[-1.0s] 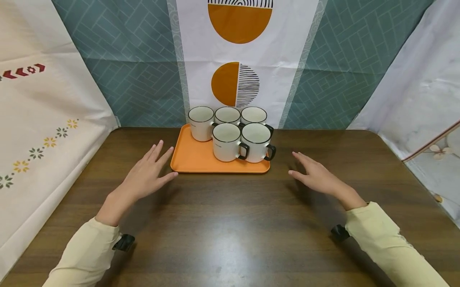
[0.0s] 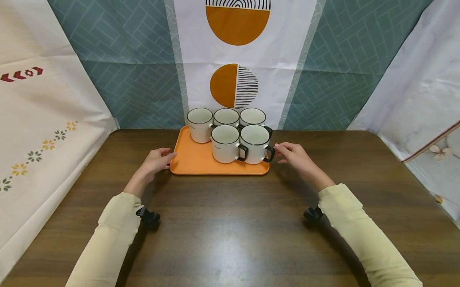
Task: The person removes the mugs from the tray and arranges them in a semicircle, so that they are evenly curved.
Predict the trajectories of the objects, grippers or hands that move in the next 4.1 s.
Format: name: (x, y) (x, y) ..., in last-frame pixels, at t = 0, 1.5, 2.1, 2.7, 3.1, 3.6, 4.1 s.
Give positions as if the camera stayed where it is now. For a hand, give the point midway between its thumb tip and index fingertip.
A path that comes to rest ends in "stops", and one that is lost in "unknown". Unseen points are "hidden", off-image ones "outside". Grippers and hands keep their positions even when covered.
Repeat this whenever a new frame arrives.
white mug with black handle: (254, 144) (254, 144) (253, 144) (256, 143) (264, 134) (279, 113) (291, 107)
right hand: (272, 148) (267, 150) (268, 148) (274, 149) (286, 140) (303, 119) (309, 113)

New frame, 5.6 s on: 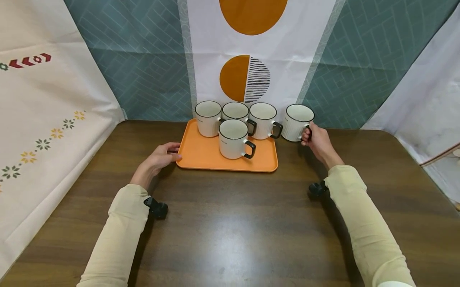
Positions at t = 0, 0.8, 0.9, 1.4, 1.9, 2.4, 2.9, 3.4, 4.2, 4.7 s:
white mug with black handle: (234, 139) (234, 139) (234, 139) (234, 139) (234, 139) (234, 139) (233, 138) (233, 138) (237, 140) (250, 114)
right hand: (307, 128) (306, 125) (310, 123) (323, 113) (283, 135) (252, 140) (239, 145) (241, 148) (246, 149) (265, 123)

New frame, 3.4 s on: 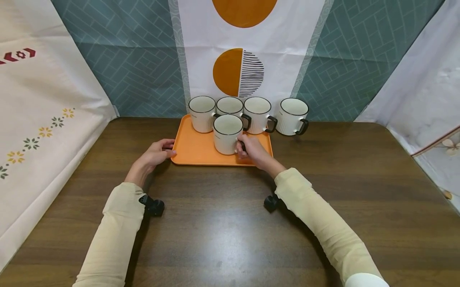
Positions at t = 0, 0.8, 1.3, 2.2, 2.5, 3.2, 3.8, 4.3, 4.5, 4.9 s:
white mug with black handle: (228, 134) (231, 136) (244, 109) (313, 78) (327, 83) (328, 110) (319, 123) stops
right hand: (236, 143) (241, 144) (260, 117) (325, 83) (336, 89) (336, 114) (326, 128) (326, 133) stops

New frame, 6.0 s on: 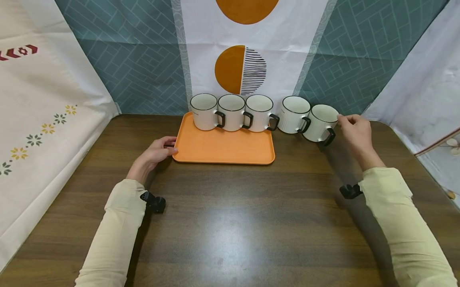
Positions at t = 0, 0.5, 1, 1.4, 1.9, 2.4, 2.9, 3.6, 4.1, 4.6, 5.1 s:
white mug with black handle: (259, 113) (259, 113) (259, 113) (259, 113) (258, 114) (260, 114) (267, 106) (300, 88) (338, 84) (369, 103) (355, 130)
right hand: (337, 119) (301, 113) (275, 118) (266, 120) (259, 120) (263, 119) (277, 109) (317, 91) (358, 89) (385, 111) (369, 136)

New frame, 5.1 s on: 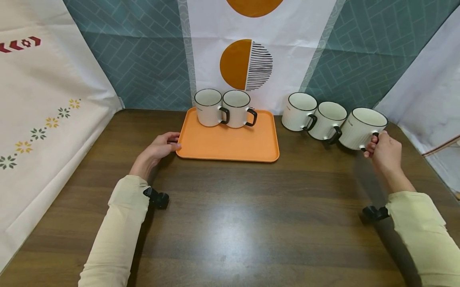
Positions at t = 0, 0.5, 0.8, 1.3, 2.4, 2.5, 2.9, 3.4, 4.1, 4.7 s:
white mug with black handle: (362, 129) (359, 132) (360, 133) (356, 138) (351, 141) stops
right hand: (377, 135) (367, 142) (362, 148) (362, 152) (353, 155) (352, 155) (351, 155) (356, 135) (281, 120) (251, 110)

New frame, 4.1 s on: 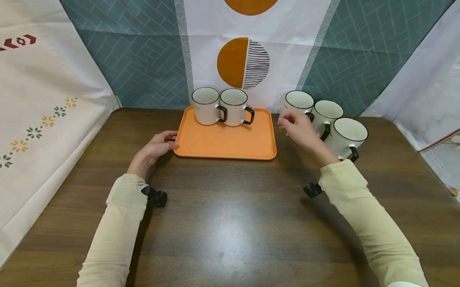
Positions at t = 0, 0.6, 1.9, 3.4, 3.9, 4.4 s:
white mug with black handle: (234, 107) (234, 107) (241, 117) (333, 105) (383, 118) (398, 135)
right hand: (278, 119) (248, 109) (243, 127) (352, 119) (405, 137) (420, 155)

